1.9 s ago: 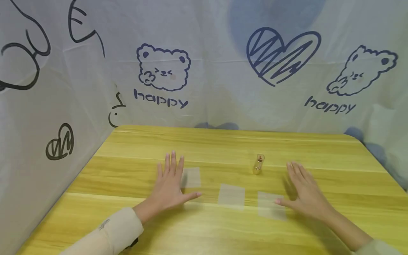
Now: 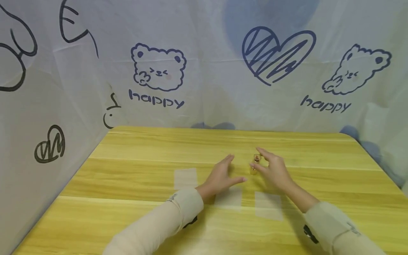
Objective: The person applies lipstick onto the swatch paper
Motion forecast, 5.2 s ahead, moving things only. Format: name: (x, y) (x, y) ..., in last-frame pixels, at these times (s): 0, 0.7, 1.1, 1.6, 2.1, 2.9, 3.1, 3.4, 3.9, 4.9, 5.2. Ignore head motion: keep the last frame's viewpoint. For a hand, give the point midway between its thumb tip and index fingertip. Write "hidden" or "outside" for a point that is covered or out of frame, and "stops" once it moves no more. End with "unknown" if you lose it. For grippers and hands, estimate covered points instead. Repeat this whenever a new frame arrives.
metallic tube of red lipstick: (255, 165) (255, 167) (254, 168) (252, 169) (251, 168) (243, 170) (241, 171) (238, 173) (232, 180) (227, 187) (226, 187)
clear lipstick cap: (257, 160) (256, 158) (256, 159) (256, 161) (255, 163) (250, 168) (248, 170) (246, 172) (241, 180) (237, 186) (235, 186)
left hand: (237, 164) (247, 166) (248, 167) (250, 168) (249, 169) (241, 171) (238, 172) (233, 172) (227, 180) (222, 186) (221, 187)
right hand: (250, 154) (251, 155) (252, 155) (253, 156) (253, 156) (252, 164) (250, 166) (246, 170) (240, 178) (234, 185) (233, 185)

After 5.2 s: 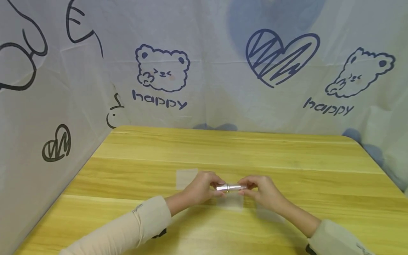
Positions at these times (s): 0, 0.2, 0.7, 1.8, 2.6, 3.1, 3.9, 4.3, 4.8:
metallic tube of red lipstick: (228, 188) (228, 188) (227, 188) (218, 183) (219, 188) stops
clear lipstick cap: (238, 187) (237, 188) (239, 187) (245, 179) (248, 168) (247, 171) (249, 171) stops
left hand: (223, 188) (223, 188) (221, 188) (214, 185) (215, 189) (217, 190) stops
right hand: (235, 186) (235, 186) (237, 186) (244, 176) (244, 170) (243, 172) (244, 171) (247, 170) (251, 171)

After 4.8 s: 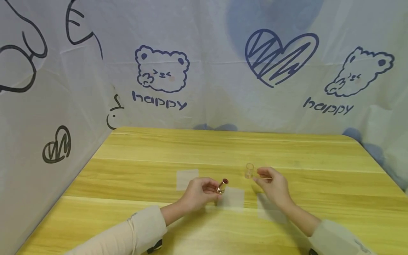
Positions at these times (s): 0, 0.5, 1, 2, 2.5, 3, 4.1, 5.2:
metallic tube of red lipstick: (221, 188) (222, 185) (227, 186) (230, 188) stops
left hand: (219, 189) (220, 187) (225, 187) (228, 188) (229, 189) (229, 191) (229, 192) (232, 190)
right hand: (251, 171) (246, 171) (232, 175) (227, 178) stops

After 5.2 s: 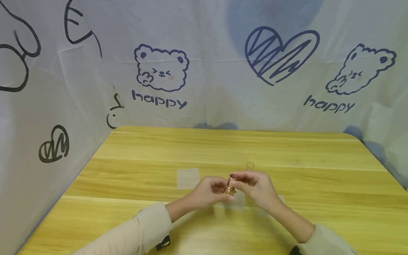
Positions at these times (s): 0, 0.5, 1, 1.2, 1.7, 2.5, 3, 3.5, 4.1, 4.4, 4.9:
metallic tube of red lipstick: (230, 188) (230, 189) (230, 188) (229, 188) (230, 187) (228, 186) (228, 186) (226, 178) (198, 169) (186, 171) (177, 171)
left hand: (232, 189) (230, 191) (229, 191) (230, 190) (230, 191) (227, 188) (227, 188) (223, 182) (196, 173) (185, 174) (174, 173)
right hand: (227, 177) (227, 178) (227, 179) (227, 178) (228, 178) (227, 176) (228, 177) (227, 170) (220, 165) (209, 165) (196, 168)

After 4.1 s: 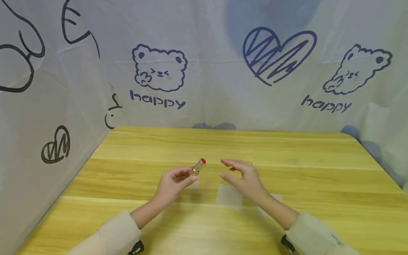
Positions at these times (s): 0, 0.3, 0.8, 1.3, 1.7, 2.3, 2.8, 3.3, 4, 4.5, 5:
metallic tube of red lipstick: (196, 169) (185, 171) (176, 171) (174, 171) (174, 171) (176, 168) (180, 166) (185, 167) (187, 165) stops
left hand: (194, 173) (183, 174) (173, 173) (172, 170) (171, 170) (175, 165) (181, 164) (185, 162) (189, 160) stops
right hand: (218, 165) (208, 165) (195, 168) (194, 172) (194, 174) unknown

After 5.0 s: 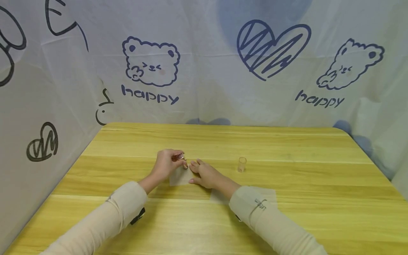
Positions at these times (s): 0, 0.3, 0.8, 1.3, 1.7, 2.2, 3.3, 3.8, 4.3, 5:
metallic tube of red lipstick: (183, 161) (183, 161) (183, 162) (183, 163) (182, 164) (181, 166) (178, 170) (177, 171) (176, 172) (174, 175)
left hand: (185, 156) (185, 156) (185, 157) (185, 158) (184, 160) (183, 161) (180, 166) (179, 167) (178, 169) (177, 172)

